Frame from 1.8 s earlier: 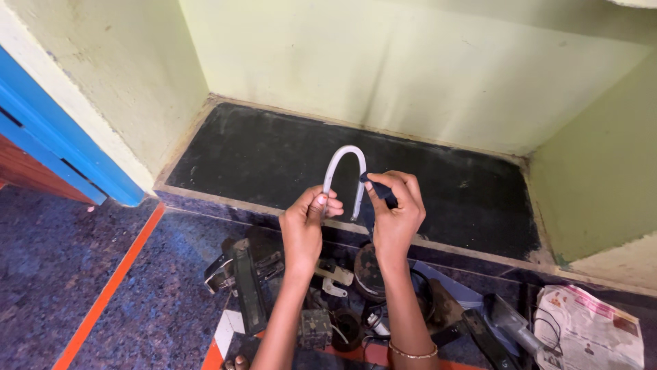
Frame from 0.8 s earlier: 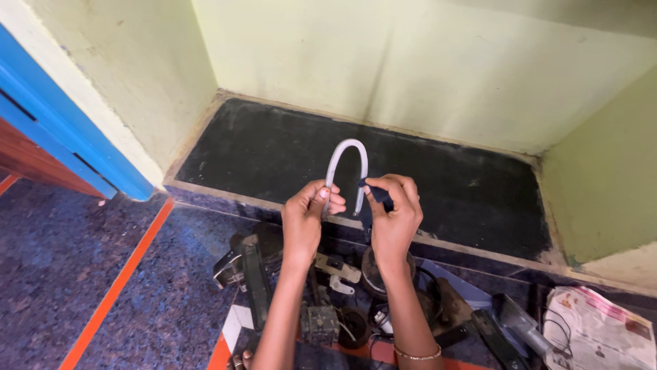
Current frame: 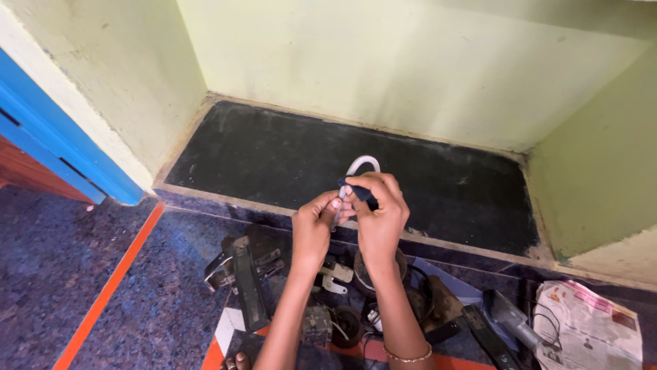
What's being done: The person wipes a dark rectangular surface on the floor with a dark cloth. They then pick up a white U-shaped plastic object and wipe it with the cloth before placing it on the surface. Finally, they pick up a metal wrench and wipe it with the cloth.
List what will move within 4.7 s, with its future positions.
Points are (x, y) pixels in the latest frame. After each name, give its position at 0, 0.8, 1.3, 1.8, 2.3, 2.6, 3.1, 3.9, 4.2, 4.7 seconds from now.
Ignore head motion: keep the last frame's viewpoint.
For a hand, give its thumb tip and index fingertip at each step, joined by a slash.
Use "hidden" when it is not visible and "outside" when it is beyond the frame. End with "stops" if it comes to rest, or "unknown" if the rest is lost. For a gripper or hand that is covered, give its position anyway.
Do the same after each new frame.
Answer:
white U-shaped plastic handle: (365, 159) (304, 140) (290, 144) (284, 127) (287, 126) (291, 128) (303, 130) (342, 145) (366, 161) (375, 179)
dark navy cloth: (360, 193) (327, 212) (319, 219) (327, 217) (328, 217) (339, 214) (360, 206) (373, 201) (393, 196) (397, 193)
left hand: (337, 200)/(347, 195) (305, 186)/(315, 176) (304, 183)/(306, 171) (286, 177)/(292, 165) (292, 178)/(296, 165) (292, 179)/(298, 166) (300, 181)/(308, 169) (327, 192)/(338, 183) (343, 205)/(356, 197) (353, 216)/(367, 212)
right hand: (348, 190)/(353, 178) (313, 208)/(319, 200) (306, 219)/(312, 208) (318, 218)/(320, 207) (318, 217)/(319, 207) (331, 209)/(333, 200) (350, 197)/(356, 189) (364, 193)/(371, 185) (382, 186)/(392, 180) (387, 183)/(396, 175)

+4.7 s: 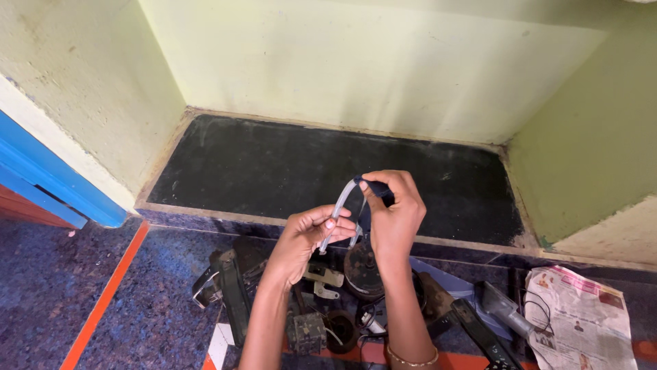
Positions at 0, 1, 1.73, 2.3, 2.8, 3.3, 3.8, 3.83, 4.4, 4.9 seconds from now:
white U-shaped plastic handle: (353, 182) (312, 161) (271, 158) (319, 134) (299, 144) (289, 145) (291, 145) (291, 145) (293, 157) (313, 155)
dark navy cloth: (374, 193) (320, 214) (315, 246) (352, 236) (352, 238) (328, 242) (334, 227) (334, 227) (327, 232) (330, 226)
left hand: (335, 219)/(348, 215) (303, 203)/(314, 193) (293, 196)/(294, 181) (292, 195)/(301, 181) (298, 200)/(299, 182) (295, 199)/(294, 183) (296, 198)/(296, 183) (297, 199)/(297, 183) (305, 204)/(304, 186) (320, 212)/(317, 188)
right hand: (363, 185)/(371, 177) (306, 213)/(310, 202) (300, 224)/(311, 211) (349, 198)/(353, 194) (347, 199)/(344, 197) (311, 231)/(310, 215) (319, 222)/(320, 206) (317, 224)/(318, 208) (312, 219)/(312, 203) (320, 207)/(323, 195)

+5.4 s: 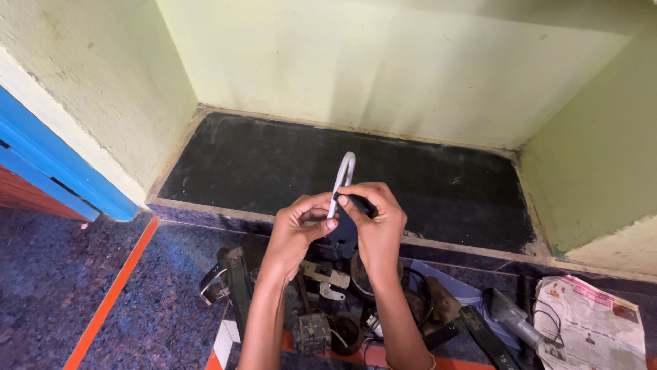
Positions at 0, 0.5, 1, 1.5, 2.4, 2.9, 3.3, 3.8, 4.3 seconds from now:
white U-shaped plastic handle: (349, 157) (365, 172) (369, 187) (364, 181) (340, 152) (329, 140) (316, 133) (304, 127) (328, 130)
dark navy cloth: (348, 218) (362, 214) (376, 214) (381, 212) (367, 216) (362, 218) (356, 219) (354, 214) (355, 211)
left hand: (337, 226)/(338, 197) (337, 233)/(343, 208) (332, 235)/(342, 213) (325, 229)/(334, 208) (315, 216)/(318, 194) (311, 210)/(311, 187) (307, 206)/(305, 182) (309, 203)/(303, 180) (326, 208)/(321, 183)
right hand: (340, 199)/(344, 189) (360, 190)/(366, 181) (376, 185)/(381, 175) (376, 185)/(380, 175) (360, 193)/(366, 183) (353, 195)/(360, 185) (345, 199)/(352, 188) (341, 200)/(347, 192) (341, 200)/(346, 193)

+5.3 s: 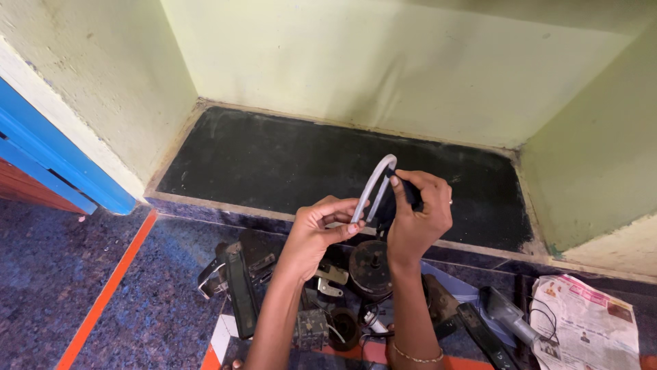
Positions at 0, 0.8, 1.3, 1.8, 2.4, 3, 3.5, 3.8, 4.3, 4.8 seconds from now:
white U-shaped plastic handle: (389, 159) (393, 168) (391, 168) (384, 159) (363, 144) (322, 123) (289, 112) (273, 115) (307, 152) (335, 162)
dark navy cloth: (395, 198) (407, 198) (404, 199) (381, 204) (351, 212) (322, 225) (300, 236) (313, 246) (324, 210) (328, 184)
left hand: (359, 228)/(362, 204) (359, 230)/(364, 207) (354, 225)/(360, 204) (345, 217)/(351, 194) (330, 206)/(333, 181) (303, 194)/(307, 168) (288, 187)/(286, 165) (283, 190)/(278, 167) (312, 207)/(312, 182) (324, 222)/(328, 214)
right hand: (393, 177)/(402, 174) (397, 176)/(408, 175) (387, 180)/(397, 177) (364, 185)/(371, 180) (334, 196)/(339, 187) (306, 210)/(307, 197) (288, 219)/(294, 212) (307, 224)/(311, 215) (335, 203)/(341, 192) (325, 196)/(322, 178)

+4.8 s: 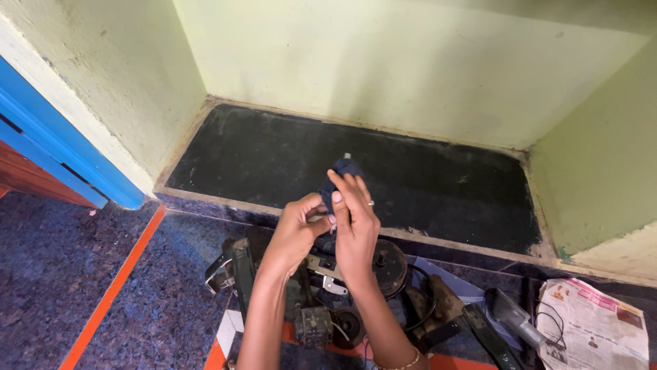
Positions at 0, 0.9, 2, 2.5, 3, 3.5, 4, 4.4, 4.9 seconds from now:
white U-shaped plastic handle: (347, 158) (335, 209) (348, 196) (353, 190) (357, 187) (362, 179) (362, 160) (347, 151) (322, 131)
dark navy cloth: (340, 180) (354, 183) (365, 191) (364, 195) (361, 200) (356, 205) (344, 207) (334, 211) (331, 209)
left hand: (335, 218)/(339, 210) (308, 217)/(330, 195) (313, 218)/(334, 196) (314, 214)/(331, 197) (313, 217)/(328, 199) (312, 216)/(328, 197) (315, 210)/(325, 191) (316, 205)/(320, 180) (302, 198)/(300, 183)
right hand: (337, 192)/(334, 174) (347, 197)/(337, 185) (367, 188)/(373, 167) (366, 189)/(372, 170) (363, 189)/(367, 174) (362, 186)/(362, 179) (346, 193)/(345, 187) (336, 198)/(338, 191) (344, 195)/(338, 188)

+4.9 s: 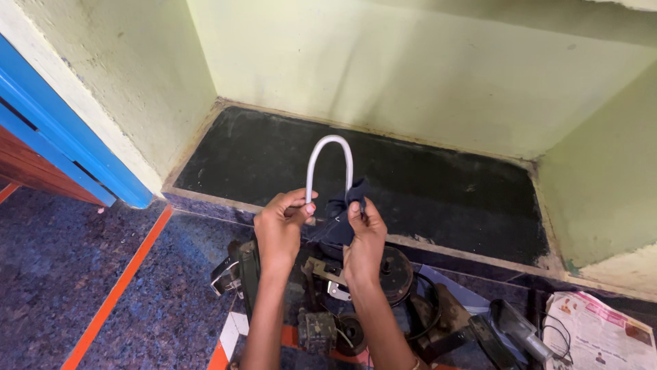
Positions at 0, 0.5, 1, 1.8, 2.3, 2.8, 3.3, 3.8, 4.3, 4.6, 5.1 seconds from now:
white U-shaped plastic handle: (333, 139) (270, 154) (226, 145) (210, 154) (214, 160) (189, 145) (199, 146) (211, 139) stops
dark navy cloth: (340, 217) (311, 221) (286, 216) (236, 181) (207, 188) (198, 184) (202, 184) (229, 192) (316, 208) (356, 214) (333, 229)
left hand: (311, 206)/(309, 190) (290, 205)/(287, 195) (239, 197)/(235, 188) (194, 176)/(190, 174) (183, 180)/(182, 174) (181, 178)/(169, 162) (179, 191)/(168, 174) (202, 188)/(198, 180) (270, 165)/(278, 160) (337, 203)/(343, 197) (337, 207)/(339, 199)
right hand: (354, 203)/(348, 197) (323, 210)/(323, 200) (291, 204)/(293, 192) (231, 185)/(235, 170) (212, 190)/(200, 183) (209, 185)/(191, 166) (208, 189)/(187, 174) (240, 200)/(222, 186) (327, 187)/(322, 190) (362, 189)/(356, 191) (340, 227)/(339, 196)

